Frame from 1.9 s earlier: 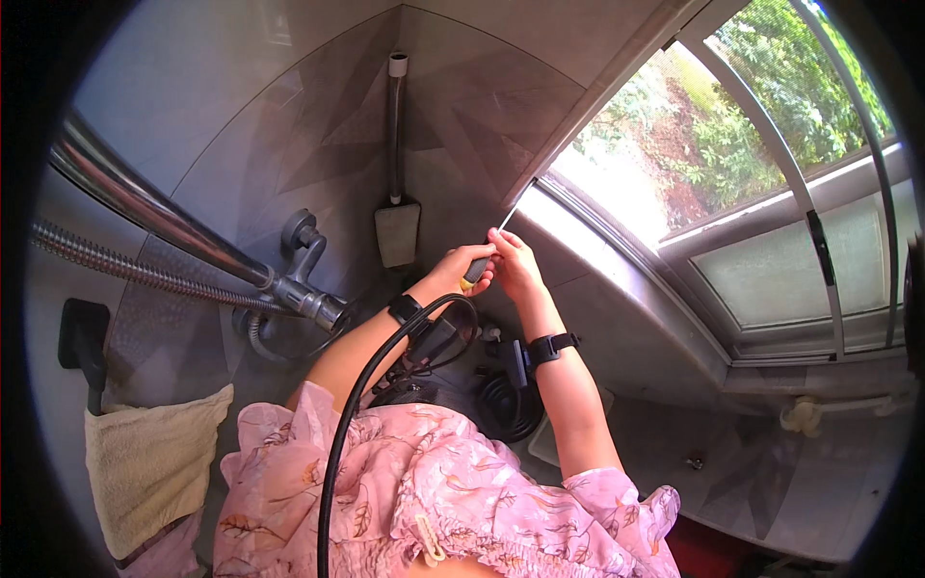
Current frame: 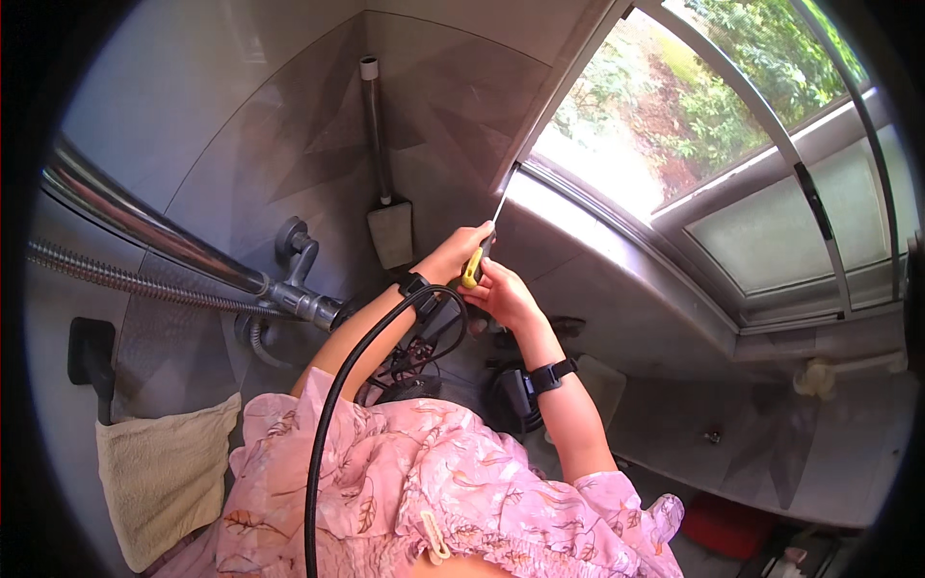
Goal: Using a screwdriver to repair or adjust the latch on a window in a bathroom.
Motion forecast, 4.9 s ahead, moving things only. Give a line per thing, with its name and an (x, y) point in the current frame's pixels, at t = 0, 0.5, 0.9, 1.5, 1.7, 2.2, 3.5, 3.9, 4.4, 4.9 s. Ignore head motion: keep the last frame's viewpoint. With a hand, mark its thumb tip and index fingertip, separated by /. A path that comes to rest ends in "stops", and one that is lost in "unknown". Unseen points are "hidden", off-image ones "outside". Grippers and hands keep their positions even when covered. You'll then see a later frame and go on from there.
left hand: (493, 226)/(494, 244) (499, 234)/(491, 248) (503, 233)/(493, 248) (501, 236)/(490, 248) (503, 226)/(499, 245) (501, 231)/(493, 247) (494, 233)/(481, 243) (498, 233)/(481, 246) (490, 231)/(474, 242) (492, 237)/(470, 243)

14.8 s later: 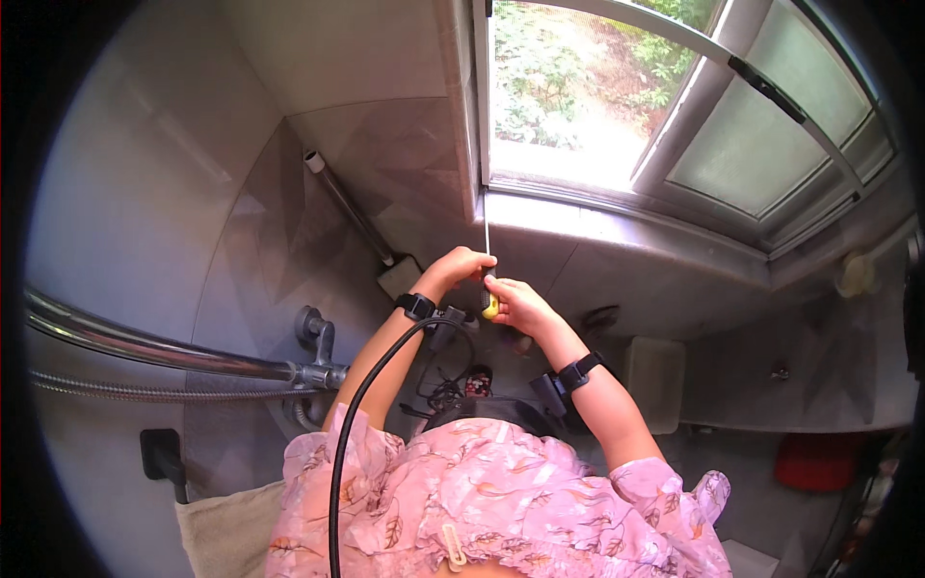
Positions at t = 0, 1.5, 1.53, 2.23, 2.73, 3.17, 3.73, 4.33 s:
gray and yellow screwdriver: (488, 262) (598, 325) (597, 326) (606, 388) (612, 387) (608, 387) (596, 392) (593, 397)
left hand: (492, 252)/(483, 274) (470, 186)/(461, 188) (469, 185)/(461, 187) (463, 179)/(456, 181) (458, 180)/(453, 183) (463, 181)/(456, 183) (457, 178)/(450, 180) (455, 178)/(450, 181)
right hand: (489, 278)/(485, 288) (594, 355)/(583, 358) (594, 356)/(583, 359) (597, 415)/(585, 411) (604, 413)/(592, 410) (599, 415)/(588, 412) (589, 419)/(577, 416) (586, 421)/(575, 419)

